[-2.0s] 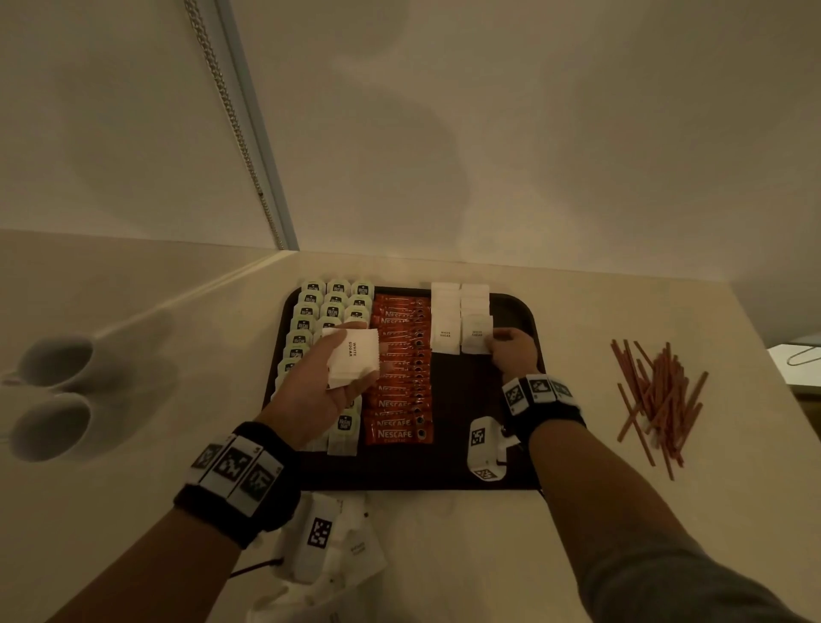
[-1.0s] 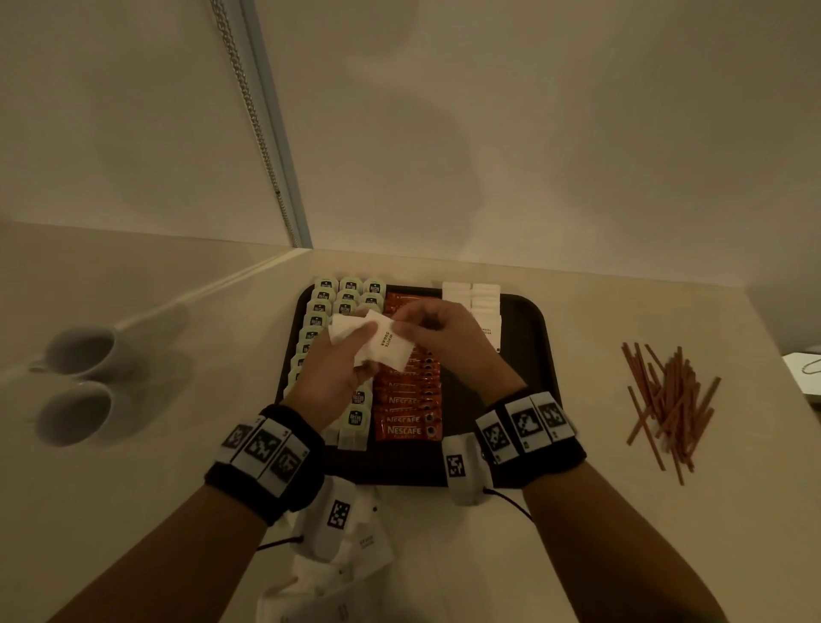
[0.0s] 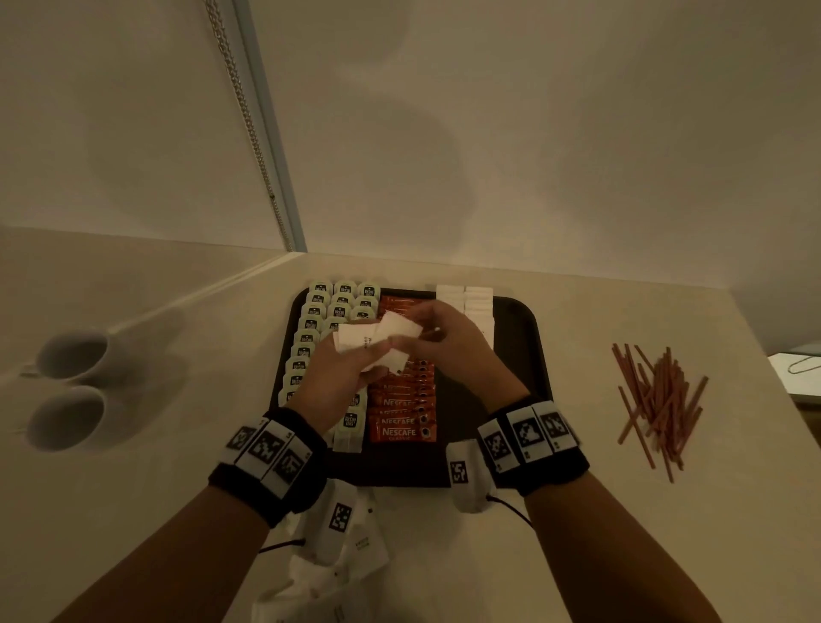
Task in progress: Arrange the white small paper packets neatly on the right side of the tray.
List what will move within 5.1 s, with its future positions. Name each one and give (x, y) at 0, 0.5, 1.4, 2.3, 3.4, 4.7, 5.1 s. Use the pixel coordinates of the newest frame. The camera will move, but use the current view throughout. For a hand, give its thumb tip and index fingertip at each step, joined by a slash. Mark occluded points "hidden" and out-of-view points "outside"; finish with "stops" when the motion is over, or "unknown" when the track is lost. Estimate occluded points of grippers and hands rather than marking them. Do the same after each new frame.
small stack of white sugar packets: (361, 342) (348, 340) (349, 335) (344, 350) (363, 342) hidden hidden
white sugar packet: (399, 329) (469, 335) (448, 343) (449, 346) hidden hidden hidden
left hand: (385, 341)/(382, 323) (344, 330)/(354, 309) (337, 329)/(344, 320) (345, 331)/(355, 326) (352, 330)/(358, 324) (221, 433)/(244, 426) (152, 500)/(173, 492)
right hand: (396, 336)/(404, 314) (481, 337)/(483, 323) (438, 321)/(449, 324) (485, 337)/(483, 331) (447, 317)/(449, 320) (465, 355)/(473, 344) (458, 352)/(470, 348)

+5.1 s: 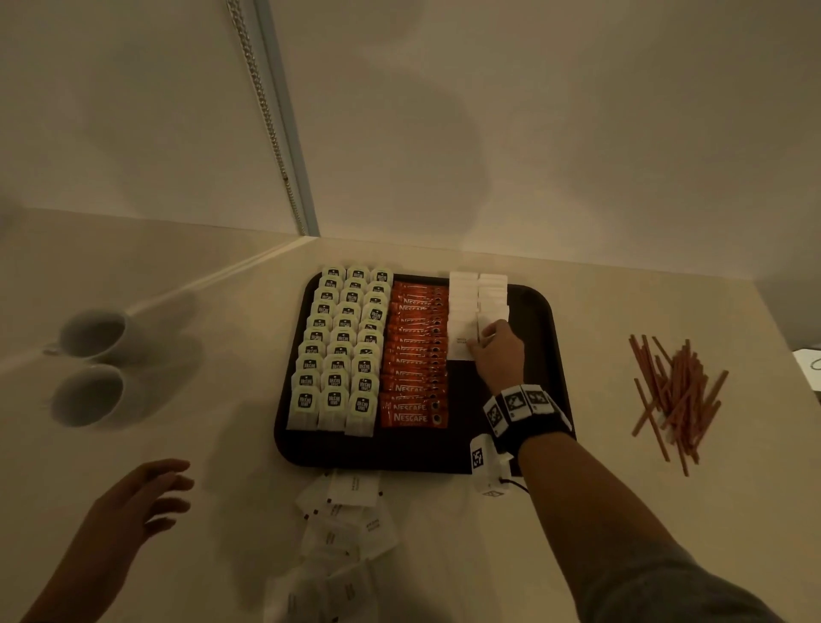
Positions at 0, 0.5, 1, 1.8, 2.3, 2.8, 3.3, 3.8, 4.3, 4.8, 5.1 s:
small stack of white sugar packets: (349, 492) (349, 492) (346, 491) (306, 432) (326, 359) (350, 315) (364, 327) (374, 357) (360, 343) (373, 339) (367, 339)
white sugar packet: hidden hidden hidden (353, 486) (371, 375) (417, 308) (414, 320) (461, 300) (496, 341) (490, 341) hidden
left hand: (170, 477)/(189, 469) (304, 576)/(291, 488) (350, 540)/(327, 488) (308, 443)/(322, 413) (349, 357)/(353, 340) (381, 331)/(382, 312) (402, 340)/(398, 317) (379, 332)/(393, 332) (358, 328)/(378, 317) (360, 323)/(377, 309) (387, 333)/(389, 314)
right hand: (471, 340)/(483, 336) (354, 589)/(341, 483) (341, 545)/(353, 483) (366, 498)/(355, 483) (379, 384)/(388, 336) (432, 304)/(430, 293) (415, 290)/(412, 285) (464, 303)/(476, 298) (504, 344)/(511, 339) (482, 317)/(490, 315) (403, 320)/(408, 319)

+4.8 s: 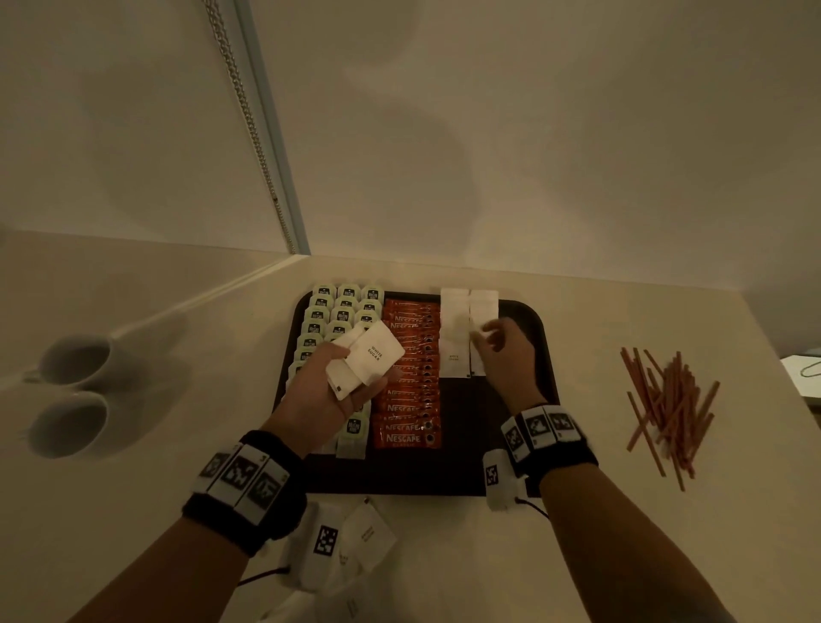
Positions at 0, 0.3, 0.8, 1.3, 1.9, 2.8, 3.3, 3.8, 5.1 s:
small stack of white sugar packets: (364, 358) (358, 360) (356, 361) (357, 371) (354, 368) (363, 375) (343, 369) (348, 368) (357, 355)
white sugar packet: hidden (390, 345) (421, 333) (463, 376) (455, 368) (454, 369) (454, 369) (454, 369) hidden
white sugar packet: hidden hidden hidden hidden hidden (397, 354) (495, 363) (486, 364) hidden
left hand: (350, 344)/(367, 329) (377, 353)/(380, 334) (375, 351)/(385, 347) (362, 357)/(372, 343) (342, 350)/(367, 343) (391, 368)/(388, 352) (330, 349)/(358, 343) (334, 351)/(363, 345) (348, 344)/(355, 331)
right hand: (473, 334)/(482, 332) (393, 340)/(399, 338) (427, 339)/(433, 346) (473, 375)/(480, 367) (463, 363)/(476, 358) (410, 347)/(403, 350) (509, 368)/(509, 360) (497, 369)/(502, 367) (476, 351)/(480, 340)

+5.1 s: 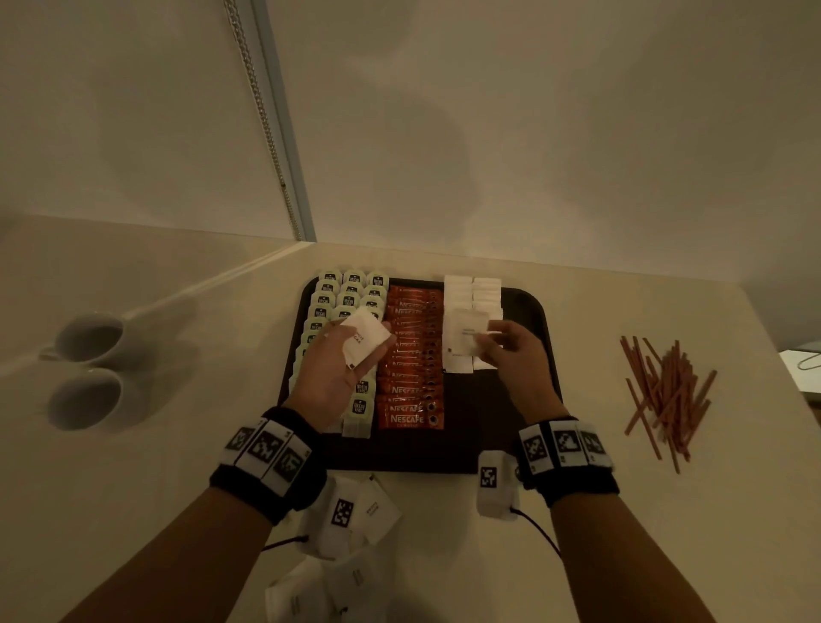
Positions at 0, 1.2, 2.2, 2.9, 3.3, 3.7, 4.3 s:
white sugar packet: (470, 331) hidden (457, 364) (457, 364) (457, 364) (457, 364) hidden
white sugar packet: hidden (380, 323) (491, 362) (487, 370) (487, 370) (487, 370) hidden
small stack of white sugar packets: hidden hidden (353, 522) (344, 533) (338, 523) (344, 511) (353, 415)
left hand: (355, 326)/(361, 314) (371, 336)/(375, 325) (207, 465)/(227, 458) (272, 531)/(273, 514) (260, 540)/(269, 532) (235, 547)/(245, 543) (366, 429)/(383, 390)
right hand: (479, 335)/(483, 325) (393, 339)/(400, 341) (500, 362)/(506, 362) (356, 586)/(357, 485) (338, 576)/(336, 490) (354, 525)/(362, 491) (360, 416)/(356, 370)

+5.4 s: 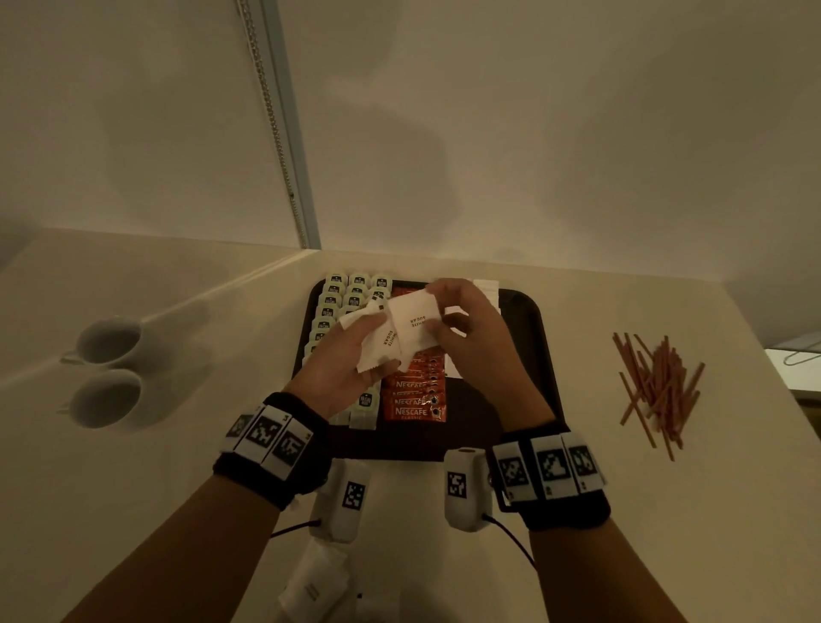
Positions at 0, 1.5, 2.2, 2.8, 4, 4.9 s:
small stack of white sugar packets: (375, 337) (354, 335) (354, 342) (360, 328) (368, 341) (371, 326)
white sugar packet: (416, 320) (477, 373) (460, 370) hidden (460, 370) hidden
white sugar packet: hidden hidden hidden (400, 337) (496, 363) (495, 359)
left hand: (382, 312)/(389, 306) (361, 324)/(375, 308) (354, 328)/(368, 312) (379, 321)/(376, 306) (362, 330)/(385, 321) (375, 328)/(379, 309)
right hand: (429, 320)/(428, 292) (488, 376)/(491, 370) (470, 370)/(479, 367) (400, 326)/(400, 312) (509, 362)/(509, 351) (411, 338)/(416, 342)

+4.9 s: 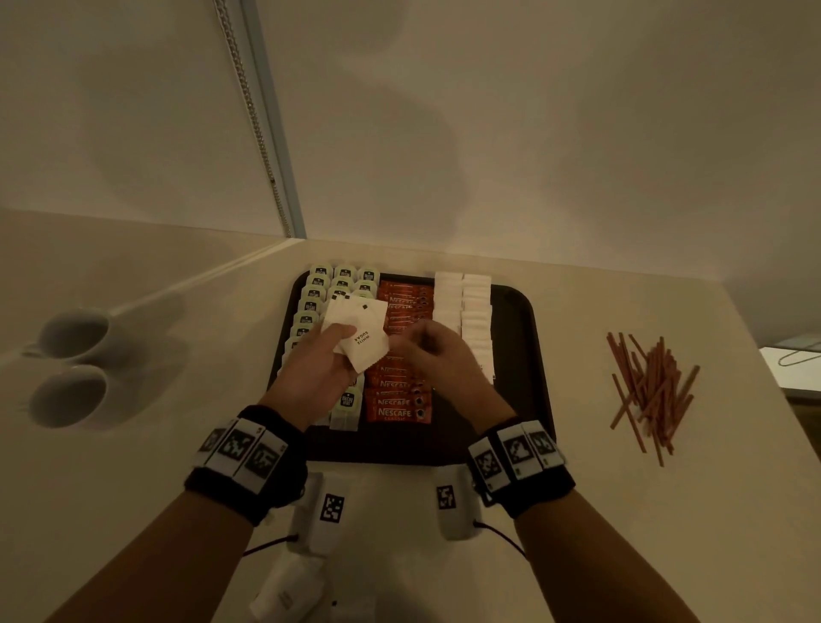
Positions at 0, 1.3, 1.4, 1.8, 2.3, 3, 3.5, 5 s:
small stack of white sugar packets: (353, 324) (338, 337) (338, 339) (340, 339) (351, 324) (358, 327) (335, 335) (341, 325)
white sugar packet: (367, 346) (462, 377) (454, 382) (448, 381) stops
white sugar packet: hidden hidden hidden hidden (386, 336) (404, 314) (486, 377) hidden
left hand: (355, 327)/(361, 306) (338, 333)/(348, 316) (337, 335)/(343, 318) (345, 339)/(346, 318) (372, 331)/(370, 317) (366, 324)/(373, 314) (336, 334)/(342, 318) (344, 316)/(354, 310)
right hand: (393, 339)/(399, 343) (475, 376)/(477, 368) (467, 382)/(471, 375) (462, 378)/(468, 375) (389, 339)/(392, 339) (410, 331)/(418, 339) (497, 381)/(499, 377) (433, 345)/(436, 339)

